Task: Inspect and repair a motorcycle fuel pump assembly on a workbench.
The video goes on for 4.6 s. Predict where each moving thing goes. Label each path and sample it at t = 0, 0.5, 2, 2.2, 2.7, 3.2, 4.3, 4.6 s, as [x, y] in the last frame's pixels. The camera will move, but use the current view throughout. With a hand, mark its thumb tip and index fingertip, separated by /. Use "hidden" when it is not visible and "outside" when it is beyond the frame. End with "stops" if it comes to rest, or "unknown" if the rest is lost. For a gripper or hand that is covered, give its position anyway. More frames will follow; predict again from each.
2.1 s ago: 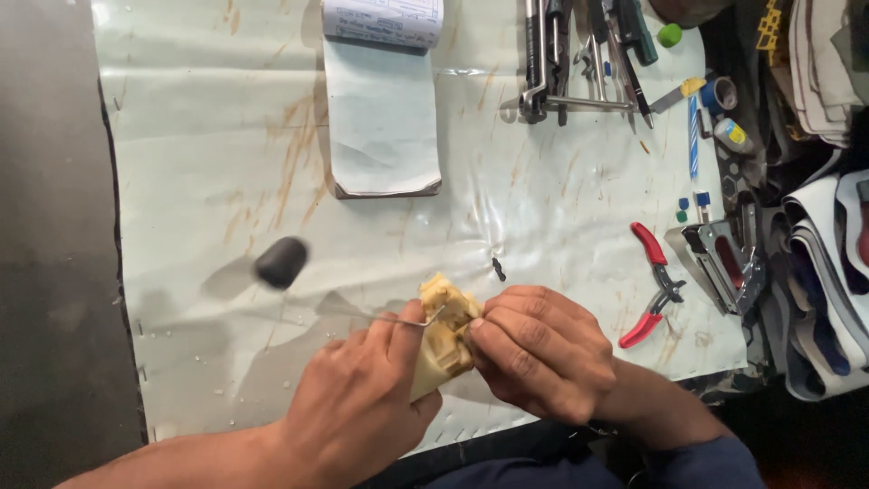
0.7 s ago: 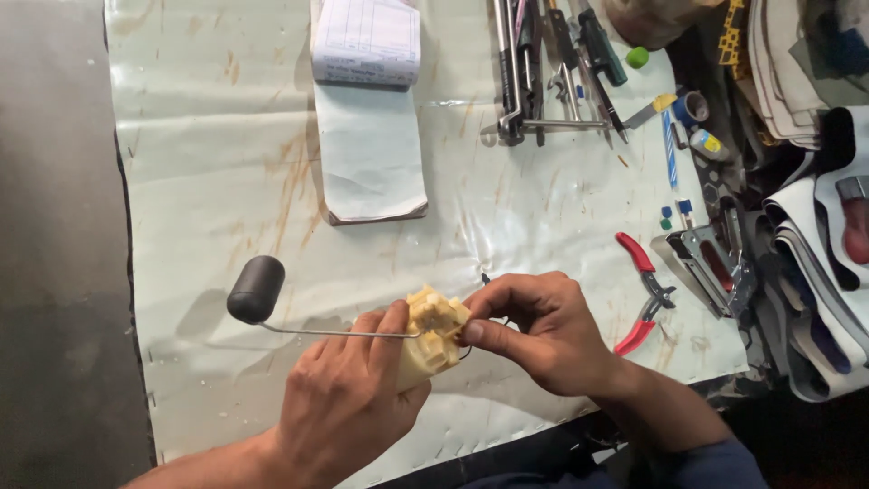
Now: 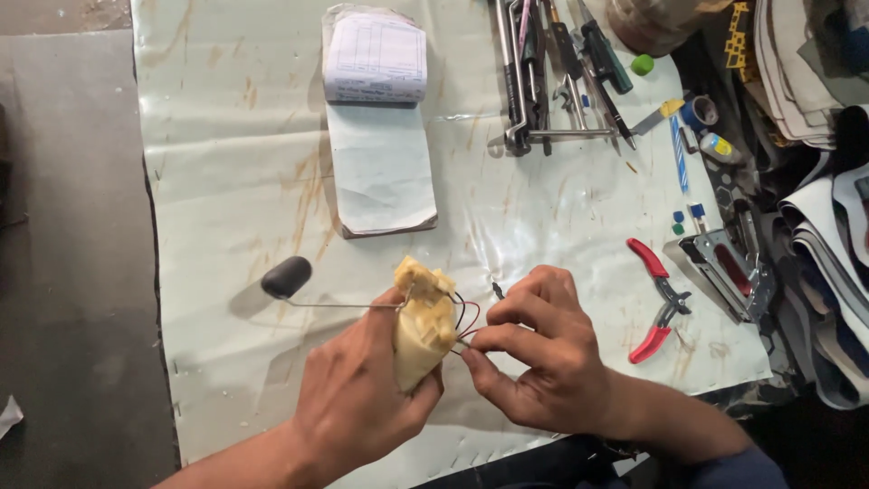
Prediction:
cream plastic fuel pump assembly with black float: [422, 330] [424, 325] [421, 331] [424, 351] [435, 380] [446, 414] [442, 435] [443, 430]
left hand: [432, 364]/[396, 285] [436, 378]/[411, 288] [420, 373]/[405, 297] [440, 397]/[405, 322] [404, 359]/[419, 292] [384, 421]/[386, 352] [396, 436]/[391, 375] [399, 438]/[395, 369]
right hand: [467, 352]/[478, 343] [463, 313]/[470, 299] [460, 320]/[450, 297] [459, 319]/[453, 288] [474, 360]/[460, 336] [474, 392]/[459, 366] [460, 393]/[467, 369] [466, 401]/[470, 382]

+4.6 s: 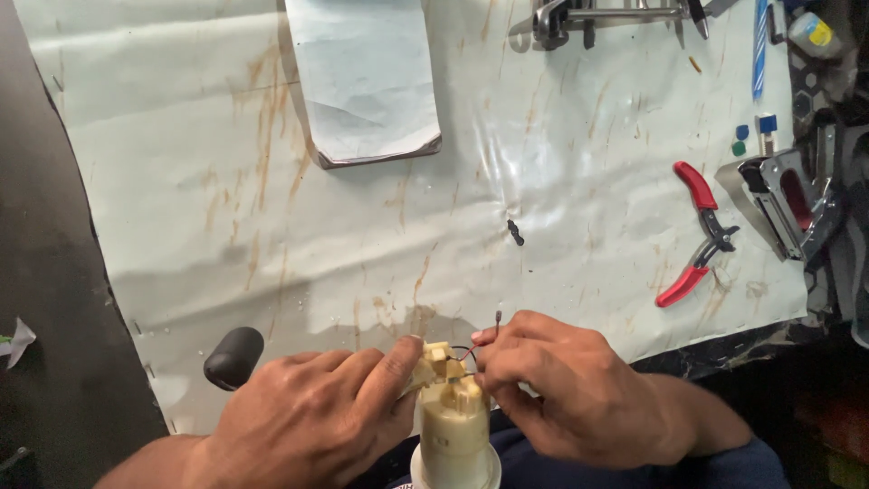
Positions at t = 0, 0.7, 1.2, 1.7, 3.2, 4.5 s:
cream plastic fuel pump assembly with black float: [452, 418] [449, 415] [458, 406] [462, 416] [463, 418] [465, 369]
left hand: [404, 413]/[400, 336] [402, 395]/[437, 313] [433, 382]/[445, 321] [419, 371]/[449, 318] [439, 362]/[455, 317] [393, 428]/[440, 439]
right hand: [482, 387]/[487, 377] [494, 386]/[481, 363] [483, 379]/[485, 348] [495, 374]/[483, 353] [484, 354]/[502, 342] [487, 456]/[504, 407]

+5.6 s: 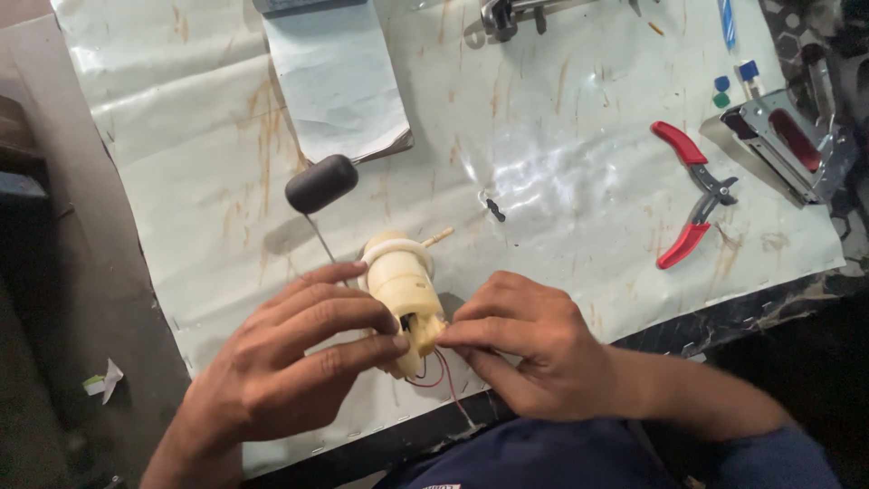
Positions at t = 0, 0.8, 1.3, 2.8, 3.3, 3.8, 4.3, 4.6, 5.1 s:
cream plastic fuel pump assembly with black float: [406, 299] [372, 312] [376, 321] [371, 332] [372, 332] [375, 328] [383, 330] [386, 334] [387, 336]
left hand: [382, 352]/[402, 341] [384, 388]/[364, 279] [365, 358]/[377, 271] [347, 406]/[392, 269] [356, 387]/[394, 276] [381, 367]/[394, 276] [370, 374]/[395, 273] [381, 374]/[396, 273] [380, 375]/[396, 276]
right hand: [464, 352]/[442, 334] [410, 326]/[398, 318] [406, 328]/[393, 320] [433, 338]/[409, 349] [429, 404]/[413, 403] [411, 369]/[360, 369] [432, 331]/[402, 327] [426, 337]/[403, 328] [406, 325]/[391, 315]

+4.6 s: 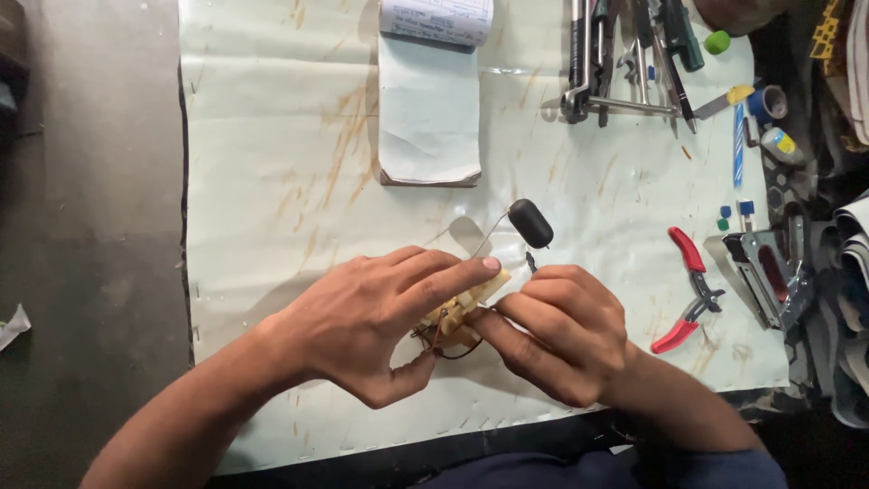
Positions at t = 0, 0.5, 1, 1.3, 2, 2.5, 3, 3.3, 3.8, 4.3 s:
cream plastic fuel pump assembly with black float: [452, 315] [452, 317] [454, 317] [453, 317] [436, 297] [452, 286] [477, 300] [475, 307] [475, 312] [498, 281]
left hand: [423, 358]/[492, 258] [424, 357]/[485, 262] [423, 335]/[483, 272] [427, 335]/[483, 278] [409, 311]/[439, 261] [440, 310]/[415, 215] [442, 297]/[436, 294] [436, 306]/[437, 296] [440, 307]/[440, 300] [429, 326]/[424, 326]
right hand: [484, 327]/[480, 309] [464, 313]/[472, 295] [473, 331]/[463, 311] [464, 348]/[454, 319] [461, 354]/[500, 292] [441, 323]/[467, 252] [442, 325]/[469, 261] [443, 342]/[463, 273] [436, 343]/[459, 279] [458, 311]/[478, 255]

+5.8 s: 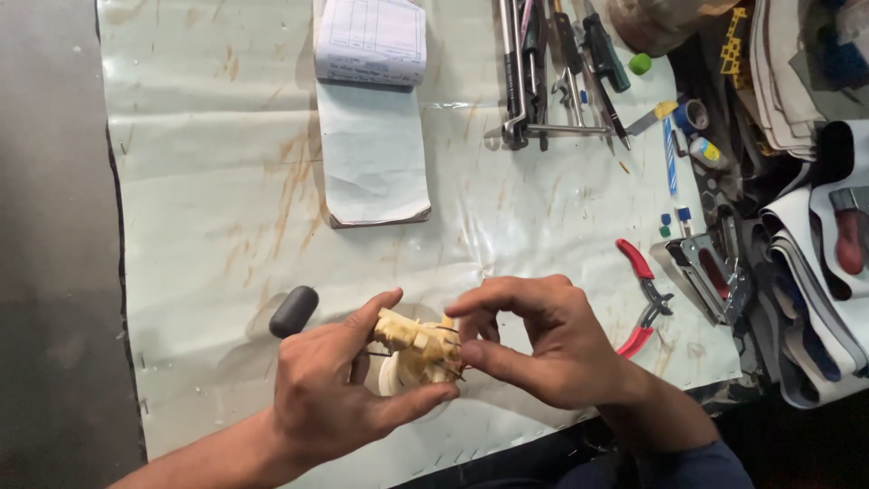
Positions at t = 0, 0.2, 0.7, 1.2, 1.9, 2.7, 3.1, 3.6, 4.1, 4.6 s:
cream plastic fuel pump assembly with black float: [421, 350] [413, 351] [414, 360] [421, 377] [416, 366] [415, 362] [406, 359] [394, 375] [386, 396] [386, 415]
left hand: [446, 394]/[394, 292] [446, 390]/[390, 289] [447, 397]/[398, 299] [442, 419]/[410, 319] [428, 418]/[436, 380] [429, 425]/[440, 412] [414, 421]/[425, 390] [409, 414]/[368, 329] [413, 428]/[352, 315] [425, 454]/[355, 334]
right hand: [467, 352]/[450, 316] [489, 341]/[483, 328] [455, 371]/[452, 346] [463, 383]/[499, 374] [467, 439]/[457, 418] [481, 422]/[454, 391] [483, 399]/[482, 375] [472, 440]/[475, 411] [447, 391]/[447, 377] [434, 406]/[433, 391]

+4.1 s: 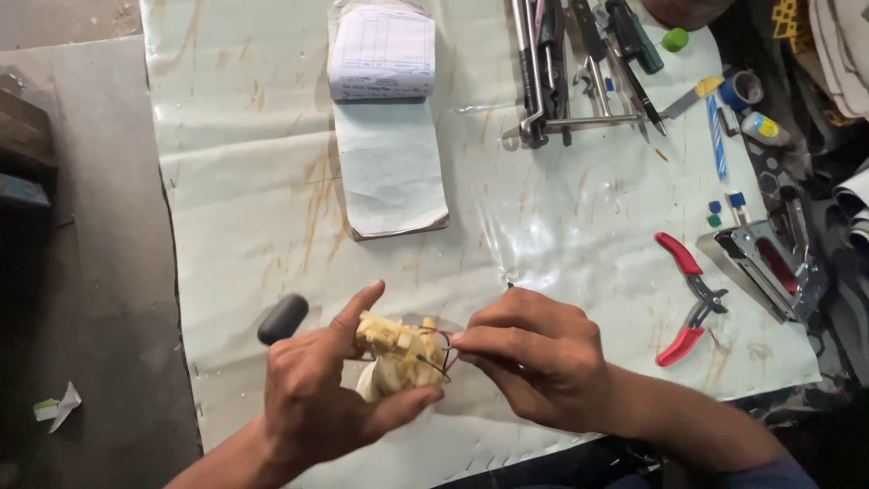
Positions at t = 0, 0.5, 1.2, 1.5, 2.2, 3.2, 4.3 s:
cream plastic fuel pump assembly with black float: [403, 356] [406, 375] [402, 372] [401, 374] [409, 381] [406, 384] [386, 380]
left hand: [433, 390]/[372, 283] [445, 414]/[377, 302] [449, 410]/[375, 302] [448, 411]/[379, 312] [455, 420]/[382, 335] [453, 413]/[376, 334] [424, 408]/[368, 298]
right hand: [461, 352]/[457, 336] [450, 368]/[448, 353] [452, 366]/[476, 347] [448, 368]/[476, 356] [446, 373]/[494, 386] [435, 379]/[492, 392] [424, 381]/[418, 362]

